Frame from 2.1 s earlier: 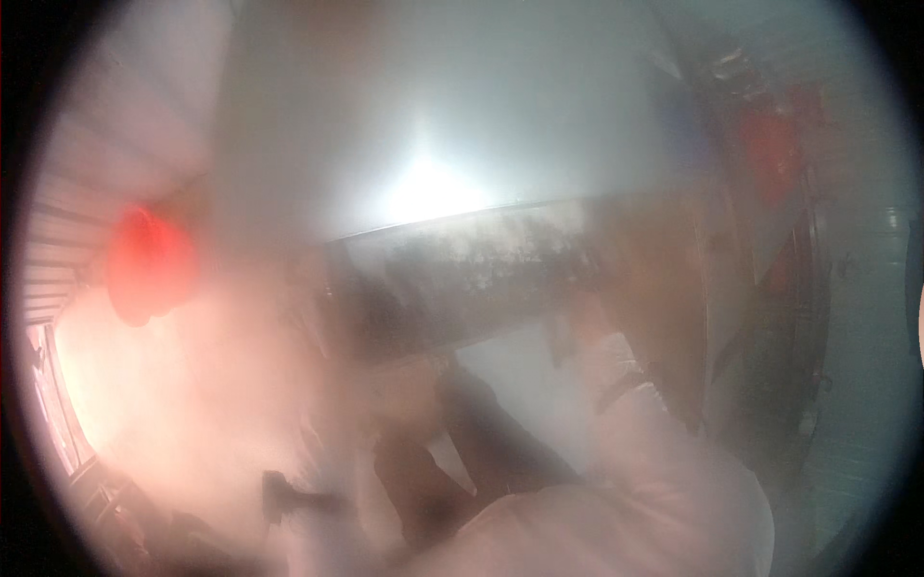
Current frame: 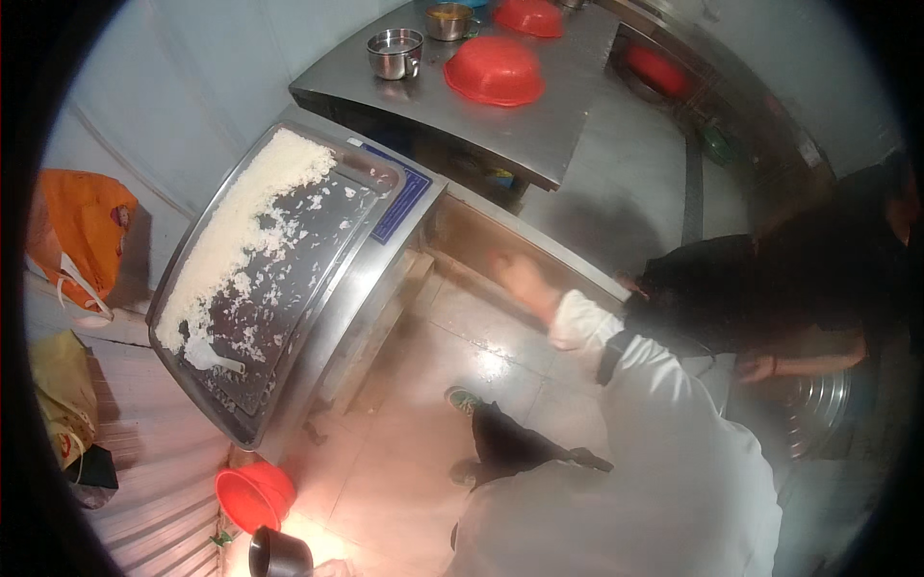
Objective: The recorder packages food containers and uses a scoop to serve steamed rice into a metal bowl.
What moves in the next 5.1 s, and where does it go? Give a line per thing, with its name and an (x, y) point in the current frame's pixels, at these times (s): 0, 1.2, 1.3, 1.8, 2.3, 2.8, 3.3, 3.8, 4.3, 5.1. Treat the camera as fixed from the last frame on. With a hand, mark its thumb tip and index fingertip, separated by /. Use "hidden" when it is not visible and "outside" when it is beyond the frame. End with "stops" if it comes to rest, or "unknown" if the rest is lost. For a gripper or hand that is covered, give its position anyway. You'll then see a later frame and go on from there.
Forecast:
dark metal pot with handle: (280, 554) outside outside outside outside outside outside outside (243, 555) (298, 515)
white plastic rice paddle: (208, 356) (208, 356) (208, 356) (208, 356) (208, 356) (208, 356) (208, 356) (208, 356) (231, 373) (313, 204)
steel steamer door with black handle: (527, 257) (430, 400) (412, 403) (366, 416) (374, 399) (380, 387) (367, 400) stops
left hand: outside/(309, 568) outside outside outside outside outside outside outside outside outside
right hand: (495, 260)/(492, 261) (464, 441)/(453, 414) (445, 442)/(437, 413) (367, 452)/(367, 436) (382, 426)/(385, 416) (385, 405)/(391, 404) (371, 408)/(373, 401) (307, 434)/(303, 427) (281, 380)/(281, 375) (334, 190)/(344, 182)

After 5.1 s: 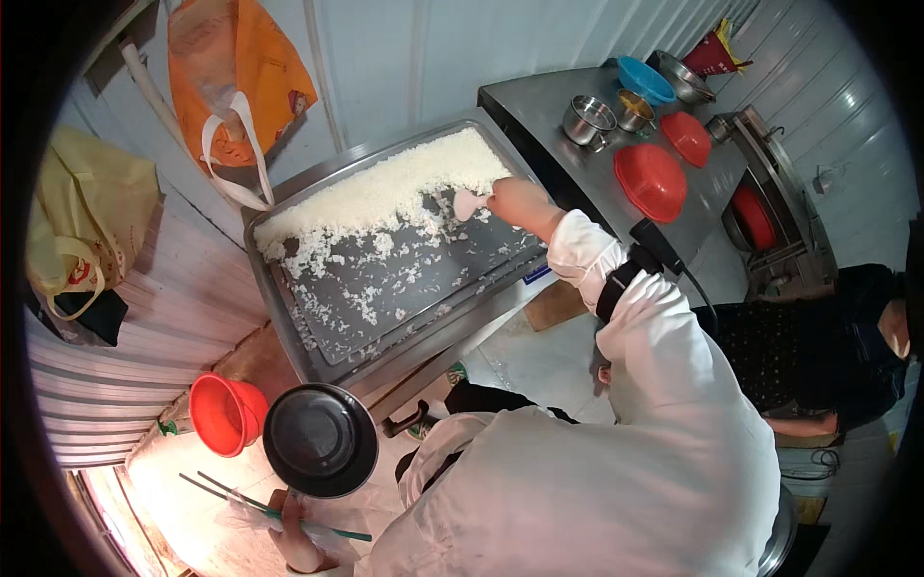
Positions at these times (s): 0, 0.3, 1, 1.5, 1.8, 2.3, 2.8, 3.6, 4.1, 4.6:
dark metal pot with handle: (321, 440) (344, 393) (370, 286) (387, 242) (405, 225) (378, 270) (295, 334) (292, 419) (304, 512) (335, 544)
green chopsticks with clear plastic bag: (277, 515) (308, 479) (340, 371) (370, 322) (393, 305) (368, 357) (313, 426) (343, 500) outside outside
white plastic rice paddle: (471, 203) (450, 204) (414, 193) (450, 177) (425, 213) (519, 211) (540, 212) (453, 219) (473, 210) (473, 210)
large metal tray of steamed rice: (397, 248) (397, 248) (397, 248) (397, 248) (397, 248) (411, 232) (421, 244) (436, 251) stops
left hand: (285, 496)/(296, 508) (308, 460)/(319, 479) (328, 341)/(336, 355) (351, 284)/(353, 289) (373, 273)/(374, 278) (339, 325)/(353, 322) (268, 406)/(285, 392) (294, 493)/(302, 484) (323, 572)/(326, 568) outside
right hand: (493, 203)/(501, 201) (467, 223)/(471, 227) (436, 193)/(438, 205) (484, 184)/(489, 198) (483, 226)/(489, 223) (542, 222)/(544, 224) (563, 223)/(565, 232) (471, 220)/(476, 230) (487, 313)/(481, 317) (420, 404)/(427, 386)

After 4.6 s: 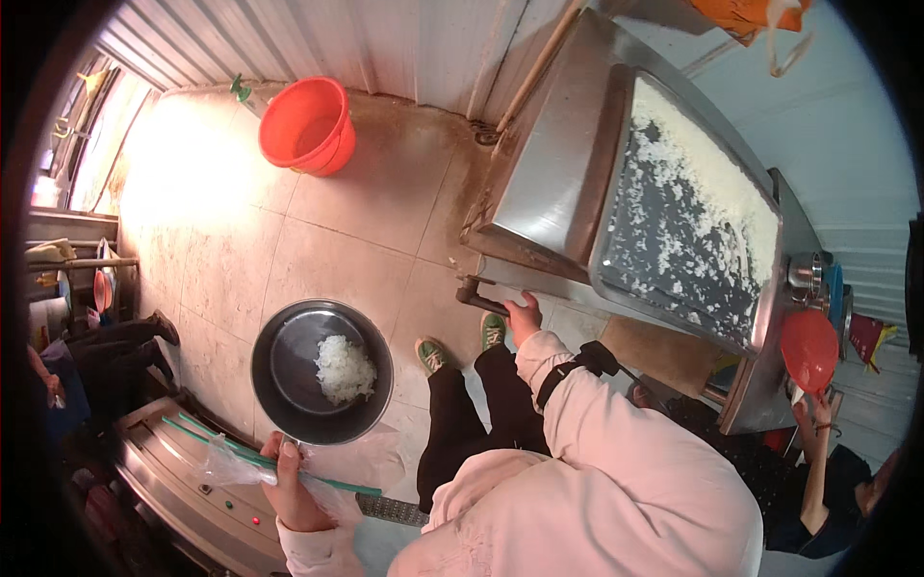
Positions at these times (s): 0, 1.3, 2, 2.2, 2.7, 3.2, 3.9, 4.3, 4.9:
dark metal pot with handle: (322, 372) (275, 301) (338, 334) (629, 286) (763, 298) (743, 265) (779, 231) (770, 231) (716, 210)
green chopsticks with clear plastic bag: (289, 466) (260, 421) (281, 503) (533, 448) (700, 424) (705, 388) (747, 316) (740, 303) (693, 308)
white plastic rice paddle: (716, 229) (716, 229) (716, 229) (716, 229) (702, 229) (710, 194) (820, 236) (820, 250) (723, 197)
steel steamer door with black handle: (577, 296) (566, 277) (605, 317) hidden hidden hidden hidden hidden hidden
left hand: (284, 442)/(289, 437) (246, 385)/(261, 385) (265, 475)/(298, 470) (527, 419)/(533, 429) (720, 378)/(707, 385) (726, 327)/(705, 336) (763, 247)/(759, 262) (752, 244)/(748, 258) (704, 241)/(694, 260)
right hand: (502, 305)/(520, 297) (494, 269)/(501, 268) (525, 324)/(510, 317) (739, 300)/(736, 289) (709, 237)/(704, 241) (717, 211)/(709, 215) (822, 268)/(817, 273) (818, 286)/(819, 290) (723, 208)/(718, 215)

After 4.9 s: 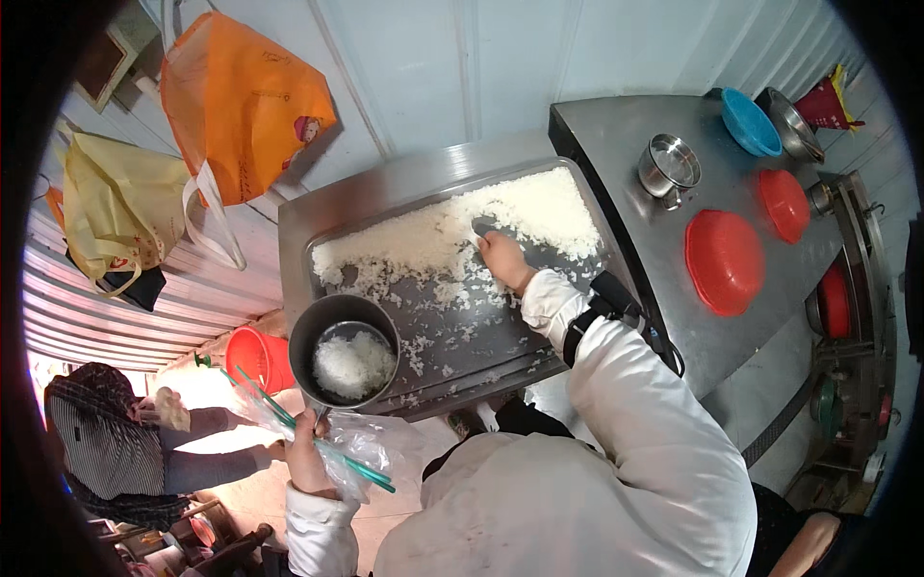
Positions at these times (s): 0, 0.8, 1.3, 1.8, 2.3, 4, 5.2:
dark metal pot with handle: (344, 351) (401, 301) (341, 348) (341, 343) (374, 303) (344, 350) (374, 345)
green chopsticks with clear plastic bag: (329, 443) (390, 392) (348, 435) (353, 427) (373, 383) (343, 432) (363, 425)
white plastic rice paddle: (471, 232) (401, 281) (483, 252) (442, 252) (423, 256) (412, 249) (407, 275)
left hand: (302, 411)/(310, 420) (360, 349)/(372, 350) (315, 404)/(325, 412) (315, 402)/(327, 404) (345, 348)/(351, 345) (315, 401)/(321, 406) (339, 393)/(346, 392)
right hand: (479, 240)/(486, 246) (472, 296)/(476, 294) (508, 255)/(513, 256) (457, 258)/(458, 271) (470, 262)/(476, 260) (441, 256)/(447, 259) (466, 280)/(475, 275)

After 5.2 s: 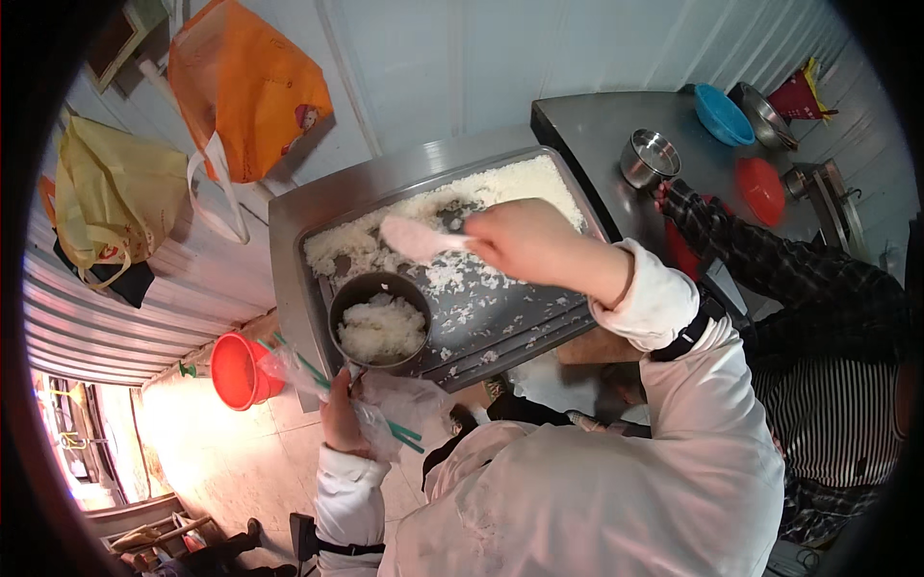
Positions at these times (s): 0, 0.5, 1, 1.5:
dark metal pot with handle: (380, 320) (364, 329) (385, 311) (419, 263)
green chopsticks with clear plastic bag: (368, 404) (351, 418) (364, 402) (402, 341)
white plastic rice paddle: (422, 239) (544, 208) (495, 196) (457, 219)
left hand: (343, 371)/(350, 370) (321, 390)/(331, 394) (337, 369)/(341, 374) (378, 302)/(382, 300)
right hand: (477, 245)/(484, 242) (549, 219)/(554, 223) (504, 207)/(501, 219) (507, 237)/(518, 234)

